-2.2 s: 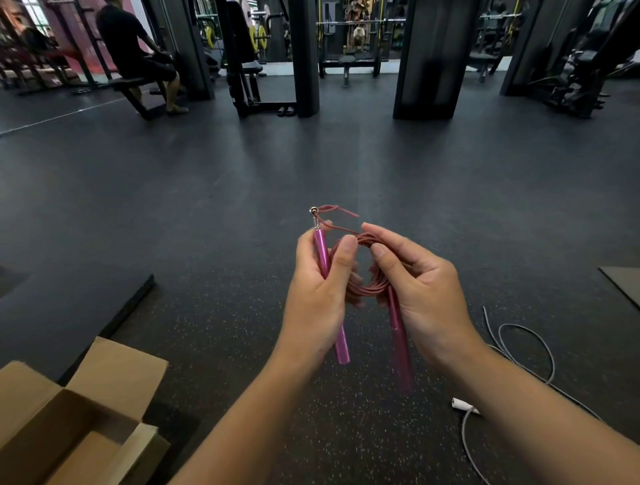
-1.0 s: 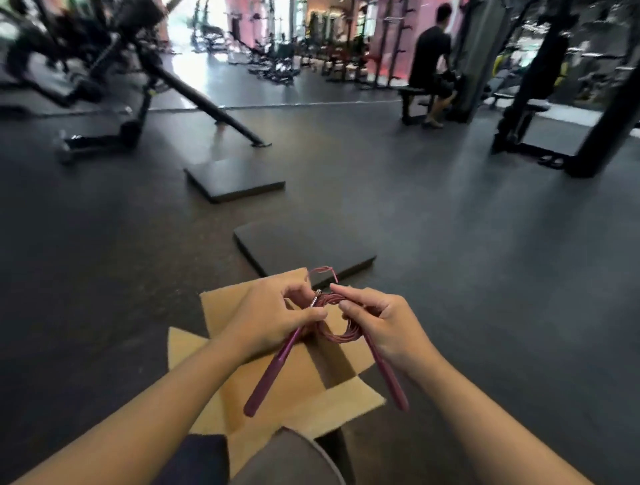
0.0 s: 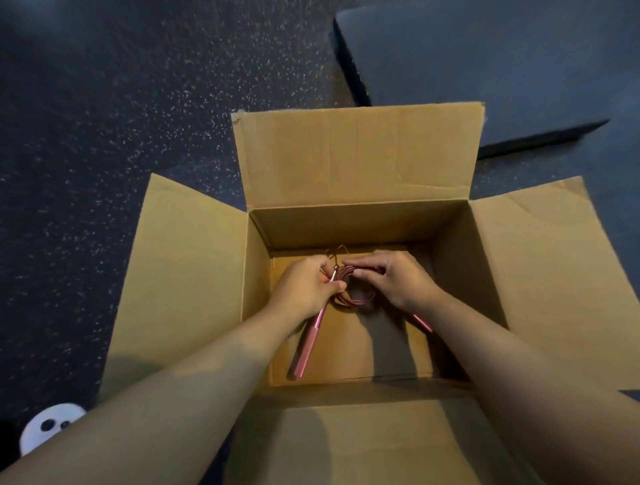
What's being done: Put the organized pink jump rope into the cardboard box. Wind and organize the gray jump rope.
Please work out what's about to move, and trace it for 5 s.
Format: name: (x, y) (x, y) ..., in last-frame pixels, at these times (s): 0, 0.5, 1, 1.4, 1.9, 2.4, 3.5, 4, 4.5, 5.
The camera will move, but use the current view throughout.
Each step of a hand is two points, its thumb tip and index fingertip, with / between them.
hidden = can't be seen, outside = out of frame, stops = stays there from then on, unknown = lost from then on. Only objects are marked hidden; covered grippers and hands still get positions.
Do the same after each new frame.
pink jump rope: (350, 288) (353, 278) (355, 279) (354, 275) (352, 275) (353, 268) (355, 273) hidden hidden hidden
left hand: (345, 283)/(335, 281) (347, 270)/(334, 268) (349, 276)/(340, 276) (343, 274)/(337, 275) (345, 270)/(332, 279) (347, 266)/(331, 269) (349, 251)/(340, 255) outside unknown
right hand: (356, 274)/(345, 262) (358, 267)/(369, 265) (364, 288)/(368, 258) (361, 280)/(365, 254) (366, 281)/(366, 250) (364, 274)/(365, 246) (377, 287)/(387, 240) outside unknown

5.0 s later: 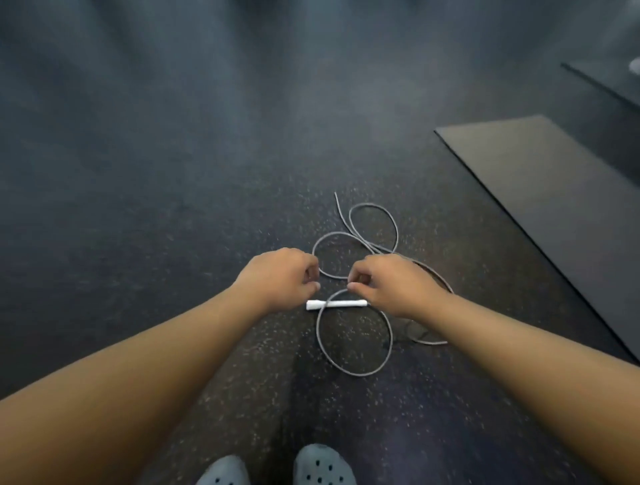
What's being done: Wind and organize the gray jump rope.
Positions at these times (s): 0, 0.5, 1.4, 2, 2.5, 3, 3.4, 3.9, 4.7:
gray jump rope with white handle: (368, 270) (367, 275) (444, 265) hidden hidden hidden hidden hidden hidden
left hand: (319, 283)/(315, 280) (343, 306)/(344, 295) (270, 50)/(218, 52) unknown
right hand: (347, 286)/(350, 285) (356, 305)/(357, 297) (334, 20)/(362, 26) unknown

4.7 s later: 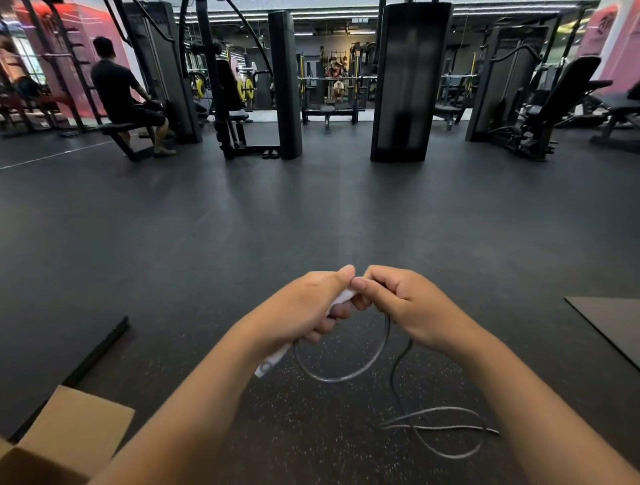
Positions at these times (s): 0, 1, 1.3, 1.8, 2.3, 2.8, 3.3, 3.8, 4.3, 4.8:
gray jump rope with white handle: (340, 335) (337, 261) (340, 310) (336, 328) (332, 271) (336, 275) (352, 340) (328, 275) (323, 272) (337, 310)
left hand: (355, 265)/(364, 306) (312, 243)/(320, 261) (346, 323)/(351, 266) (369, 341)/(360, 321) (308, 232)/(320, 244) (307, 244)/(314, 256) (371, 328)/(370, 317) (314, 231)/(313, 262) (277, 245)/(299, 269) (328, 287)/(315, 237)
right hand: (352, 283)/(365, 307) (353, 279)/(359, 294) (356, 312)/(377, 317) (351, 315)/(371, 298) (382, 257)/(363, 284) (371, 256)/(360, 294) (350, 305)/(370, 305) (403, 277)/(419, 318) (370, 286)/(340, 298) (352, 316)/(371, 324)

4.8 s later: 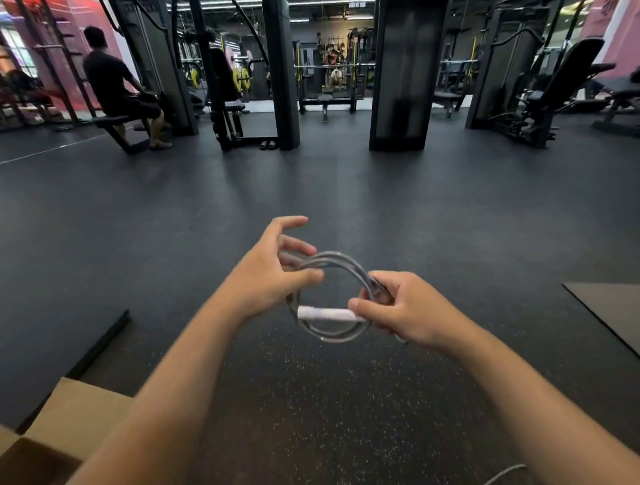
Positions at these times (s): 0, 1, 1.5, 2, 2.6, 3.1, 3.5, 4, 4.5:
gray jump rope with white handle: (332, 298) (338, 266) (348, 271) (349, 347) (317, 254) (329, 263) (344, 348) (355, 336) (350, 302)
left hand: (323, 275)/(309, 225) (316, 236)/(327, 249) (321, 257)/(341, 272) (359, 343)/(357, 325) (286, 217)/(291, 248) (316, 251)/(323, 267) (360, 354)/(363, 313) (377, 314)/(373, 310) (330, 256)/(328, 286)
right hand: (348, 304)/(367, 311) (377, 252)/(348, 273) (368, 258)/(361, 266) (339, 319)/(350, 319) (405, 262)/(381, 291) (345, 283)/(350, 289) (363, 337)/(374, 331) (416, 236)/(410, 288) (356, 285)/(347, 289)

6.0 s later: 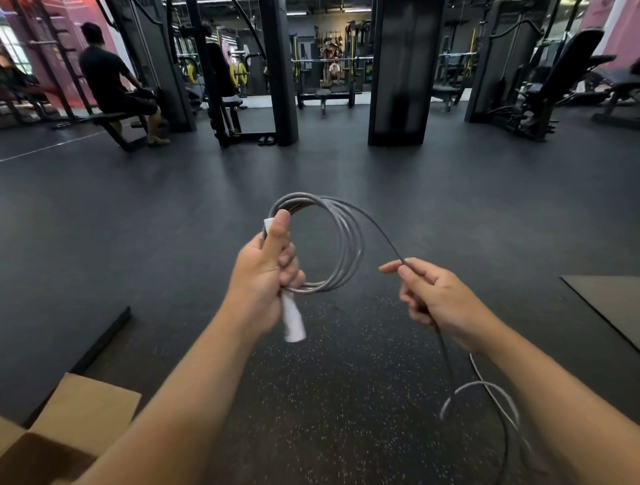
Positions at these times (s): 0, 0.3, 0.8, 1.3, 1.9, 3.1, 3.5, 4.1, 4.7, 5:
gray jump rope with white handle: (317, 246) (321, 255) (338, 309) (354, 349) (355, 291) (335, 296) (334, 247) (330, 250) (343, 355) (347, 357)
left hand: (285, 212)/(280, 243) (284, 242)/(307, 271) (330, 292)/(336, 246) (390, 346)/(377, 333) (340, 247)/(336, 276) (348, 259)/(330, 279) (299, 215)/(310, 241) (322, 248)/(338, 275) (379, 365)/(373, 307) (383, 352)/(379, 336)
right hand: (400, 267)/(382, 274) (334, 277)/(332, 280) (365, 319)/(379, 316) (378, 269)/(388, 288) (364, 270)/(363, 285) (407, 265)/(406, 291) (407, 250)/(379, 283) (339, 287)/(343, 283) (379, 357)/(379, 339) (373, 302)/(375, 306)

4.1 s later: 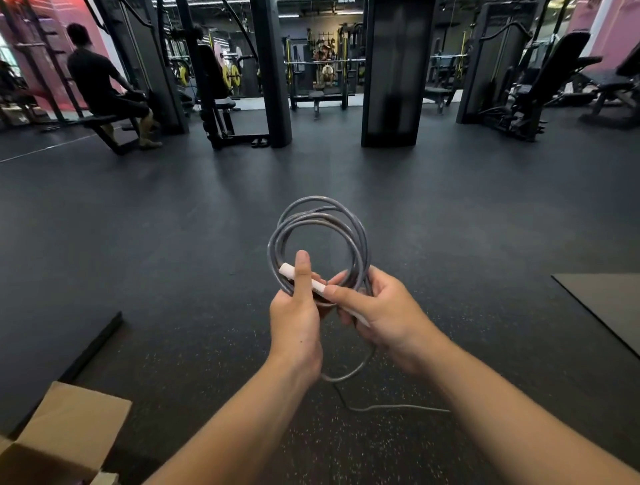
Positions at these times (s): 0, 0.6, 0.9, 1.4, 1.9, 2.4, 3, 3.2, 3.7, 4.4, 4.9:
gray jump rope with white handle: (319, 253) (333, 358) (337, 360) (348, 294) (361, 292) (368, 352) (313, 249) (314, 257) (338, 284) (343, 357) (342, 279)
left hand: (311, 251)/(328, 278) (369, 368)/(363, 310) (373, 354)/(369, 338) (339, 256)/(335, 270) (336, 265)/(330, 278) (377, 337)/(362, 335) (282, 224)/(290, 251) (281, 248)/(303, 273) (325, 264)/(301, 233) (372, 351)/(364, 331) (336, 250)/(328, 260)
right hand: (328, 290)/(332, 286) (369, 360)/(369, 342) (361, 304)/(365, 308) (358, 266)/(349, 277) (367, 263)/(363, 273) (339, 310)/(346, 287) (382, 267)/(370, 294) (328, 284)/(317, 287) (356, 310)/(359, 306) (363, 329)/(367, 308) (350, 273)/(354, 269)

